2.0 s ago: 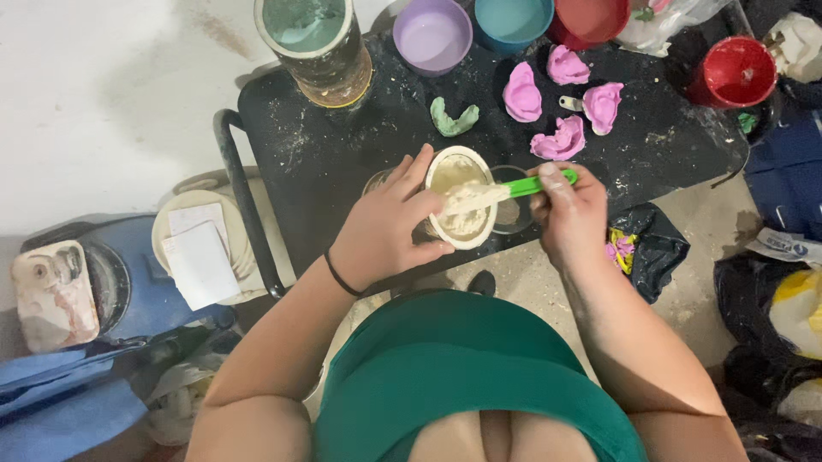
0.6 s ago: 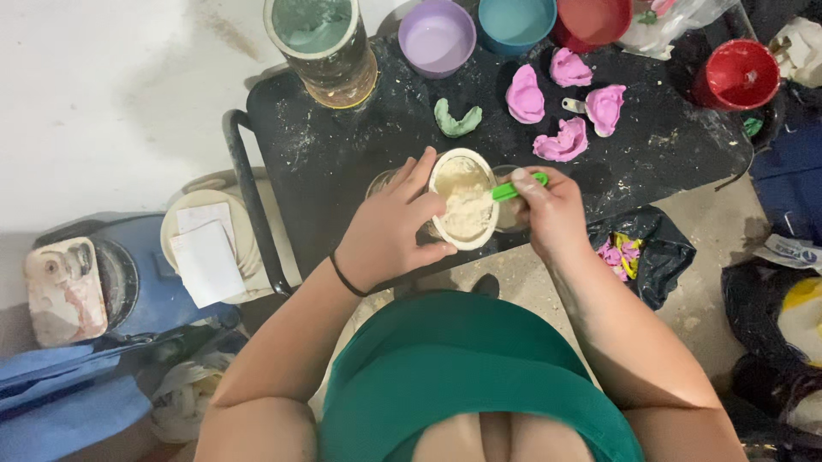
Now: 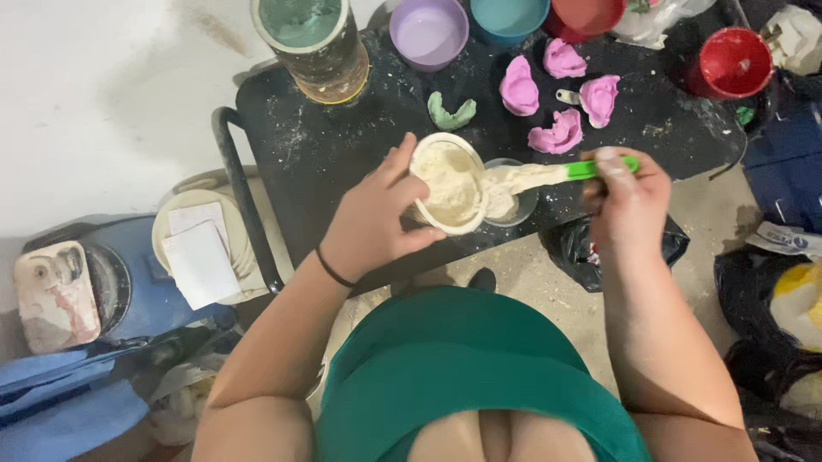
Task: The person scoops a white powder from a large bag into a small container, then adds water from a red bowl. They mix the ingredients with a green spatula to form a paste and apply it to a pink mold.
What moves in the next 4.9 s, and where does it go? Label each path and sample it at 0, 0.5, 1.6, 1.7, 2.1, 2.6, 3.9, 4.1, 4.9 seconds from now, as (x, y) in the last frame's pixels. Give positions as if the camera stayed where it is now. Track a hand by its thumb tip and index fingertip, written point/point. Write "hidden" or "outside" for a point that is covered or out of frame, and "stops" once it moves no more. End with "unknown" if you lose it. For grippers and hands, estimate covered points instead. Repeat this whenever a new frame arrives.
tall canister of cream powder: (443, 185) (438, 189) (453, 200) (453, 200) (451, 190) (426, 186) (232, 64) (231, 75) (231, 75)
green spatula: (565, 172) (534, 191) (497, 194) (501, 195) (551, 178) (536, 191) (537, 200) stops
left hand: (441, 234)/(420, 203) (433, 236)/(413, 205) (455, 247)/(440, 214) (455, 248)/(440, 215) (454, 236)/(432, 209) (414, 235)/(396, 205) (248, 92)/(220, 87) (262, 127)/(224, 90) (248, 459)/(259, 405)
right hand: (601, 149)/(601, 151) (544, 189)/(541, 186) (508, 175)/(506, 180) (513, 175)/(511, 180) (586, 159)/(581, 163) (538, 189)/(538, 187) (628, 241)/(651, 225) (561, 243)/(560, 268) outside

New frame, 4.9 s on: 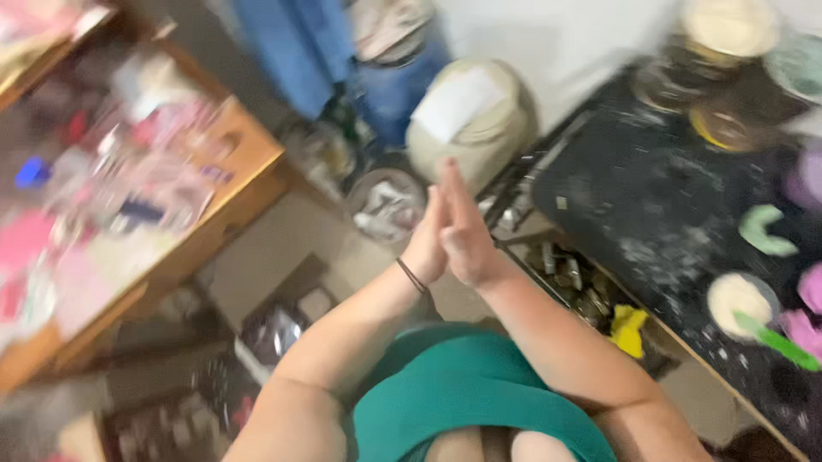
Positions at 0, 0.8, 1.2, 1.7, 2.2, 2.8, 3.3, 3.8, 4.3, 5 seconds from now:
small bottle of pink liquid: hidden hidden outside outside outside (297, 173) (544, 220) (615, 220) (613, 182) (617, 166)
left hand: (432, 188)/(446, 185) (79, 267)/(78, 242) outside outside outside (312, 191)/(302, 153) (539, 253)/(562, 209) (613, 244)/(618, 209) (613, 202)/(622, 175) (618, 184)/(630, 163)
right hand: (446, 233)/(454, 164) (293, 222)/(282, 204) (160, 217)/(167, 216) (28, 239)/(31, 235) (41, 206)/(23, 185) (315, 213)/(334, 187) (536, 238)/(549, 237) (669, 238)/(682, 210) (659, 170)/(693, 176) (643, 173)/(683, 181)

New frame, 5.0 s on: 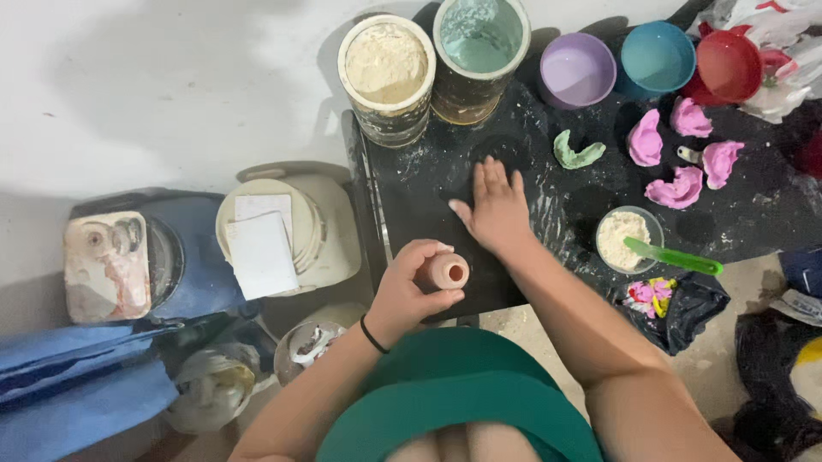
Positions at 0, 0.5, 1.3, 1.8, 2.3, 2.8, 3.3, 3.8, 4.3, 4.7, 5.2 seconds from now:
small bottle of pink liquid: (446, 272) (434, 249) (414, 170) stops
red bowl of water: (726, 67) (726, 67) (726, 67) (726, 67) (726, 67) (724, 70) (779, 115) (748, 245) (744, 256) (753, 258) (762, 258)
left hand: (467, 296)/(448, 254) (451, 268)/(432, 231) (421, 213)/(388, 170) (475, 275)/(471, 239) (605, 242)/(579, 218) (605, 235)/(584, 219) (602, 227)/(594, 213) (602, 256)/(589, 228) (594, 292)/(580, 266) (587, 300)/(581, 274) (591, 298)/(583, 274)
right hand: (452, 201)/(479, 166) (495, 219)/(503, 196) (668, 316)/(687, 349) (705, 316)/(731, 321) (737, 203)/(757, 170) (691, 110)/(706, 96) (742, 162)/(762, 156) (723, 282)/(737, 278) (729, 290)/(741, 288) (741, 292)/(751, 289) (749, 289)/(761, 289)

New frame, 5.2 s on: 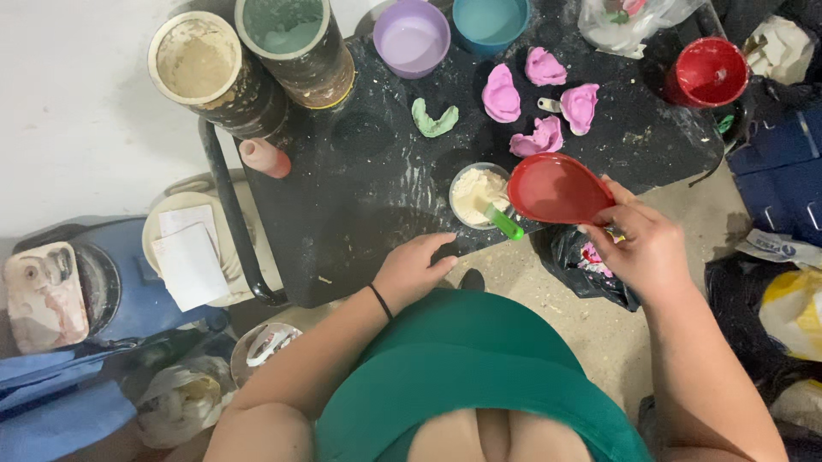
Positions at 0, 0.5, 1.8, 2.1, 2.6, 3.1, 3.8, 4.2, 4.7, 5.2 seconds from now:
green spatula: (502, 222) (502, 222) (502, 222) (522, 194) (501, 219) (508, 203) (512, 184) (499, 195) stops
red bowl of water: (559, 190) (560, 183) (562, 22) stops
left hand: (452, 258)/(454, 236) (452, 255)/(453, 236) (483, 241)/(463, 160) (487, 236)/(470, 160) (485, 232)/(476, 163) (486, 227)/(479, 167) stops
right hand: (588, 225)/(597, 223) (588, 222)/(597, 221) (504, 239)/(498, 197) (521, 201)/(514, 187) (494, 223)/(480, 216) (495, 207)/(491, 204) (501, 188)/(493, 184) (483, 202)/(479, 195) (476, 200)/(475, 194) (480, 207)/(472, 198)

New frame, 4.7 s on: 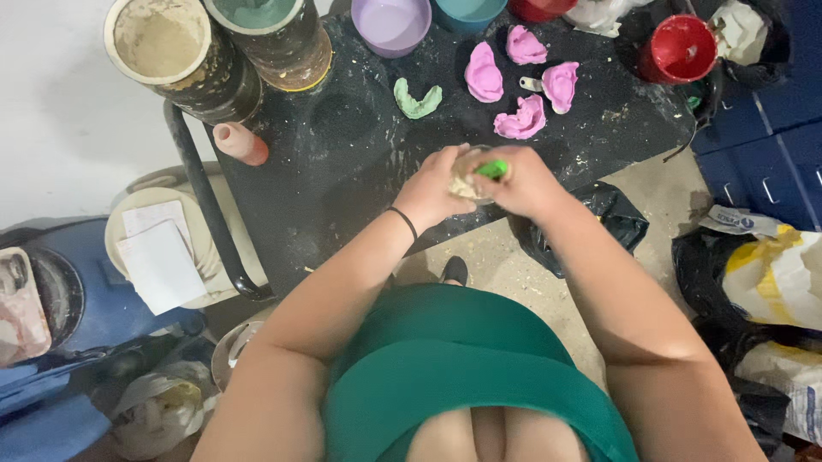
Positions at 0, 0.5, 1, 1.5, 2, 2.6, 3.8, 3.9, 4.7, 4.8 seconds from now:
green spatula: (489, 169) (490, 174) (501, 198) stops
red bowl of water: (542, 8) (542, 8) (542, 8) (542, 8) outside (587, 55) (537, 155) (538, 156) outside outside
left hand: (474, 207)/(467, 150) (476, 205)/(467, 149) (470, 201)/(464, 156) (471, 221)/(446, 145) (439, 248)/(416, 198) (454, 246)/(449, 206) (460, 266)/(457, 240) (461, 265)/(458, 241) (436, 254)/(435, 230) (426, 251)/(424, 227)
right hand: (465, 180)/(464, 174) (470, 186)/(462, 177) (529, 211)/(520, 149) (570, 87)/(591, 44) (535, 22)/(544, 17) (592, 110)/(606, 107) (563, 191)/(571, 185) (561, 192)/(572, 184) (560, 28)/(570, 26) (552, 19)/(562, 16)

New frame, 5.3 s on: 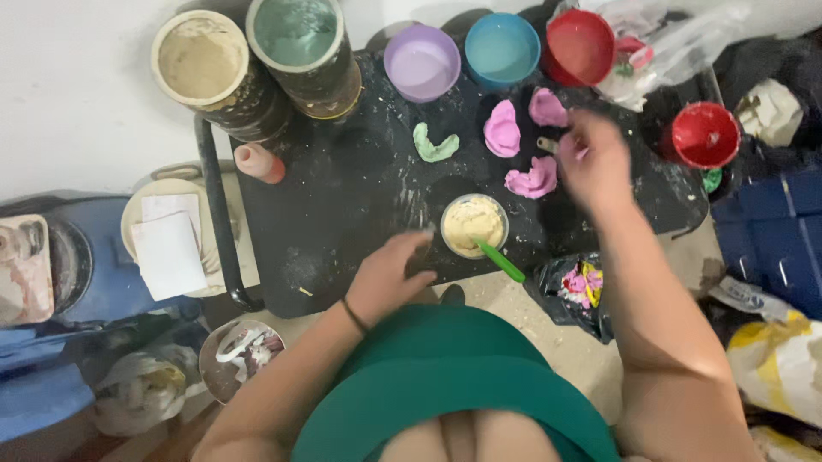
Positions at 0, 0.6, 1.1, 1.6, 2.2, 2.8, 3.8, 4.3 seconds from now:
green spatula: (498, 258) (510, 235) (494, 258) (497, 238) (516, 220) (517, 249) (519, 230) hidden
small clear mixing cup: (474, 226) (476, 228) (478, 226) (477, 225) (480, 229) (479, 228) (474, 231) (471, 259)
left hand: (434, 274)/(431, 234) (472, 265)/(468, 195) (472, 260)/(469, 197) (474, 258)/(472, 202) (473, 260)/(471, 201) (471, 260)/(468, 199) (466, 262)/(458, 190) (449, 204)/(483, 201)
right hand: (568, 140)/(570, 118) (500, 238)/(495, 225) (478, 257)/(468, 249) (481, 240)/(473, 234) (499, 222)/(494, 215) (503, 246)/(493, 238) (527, 218)/(521, 215) (485, 242)/(478, 239)

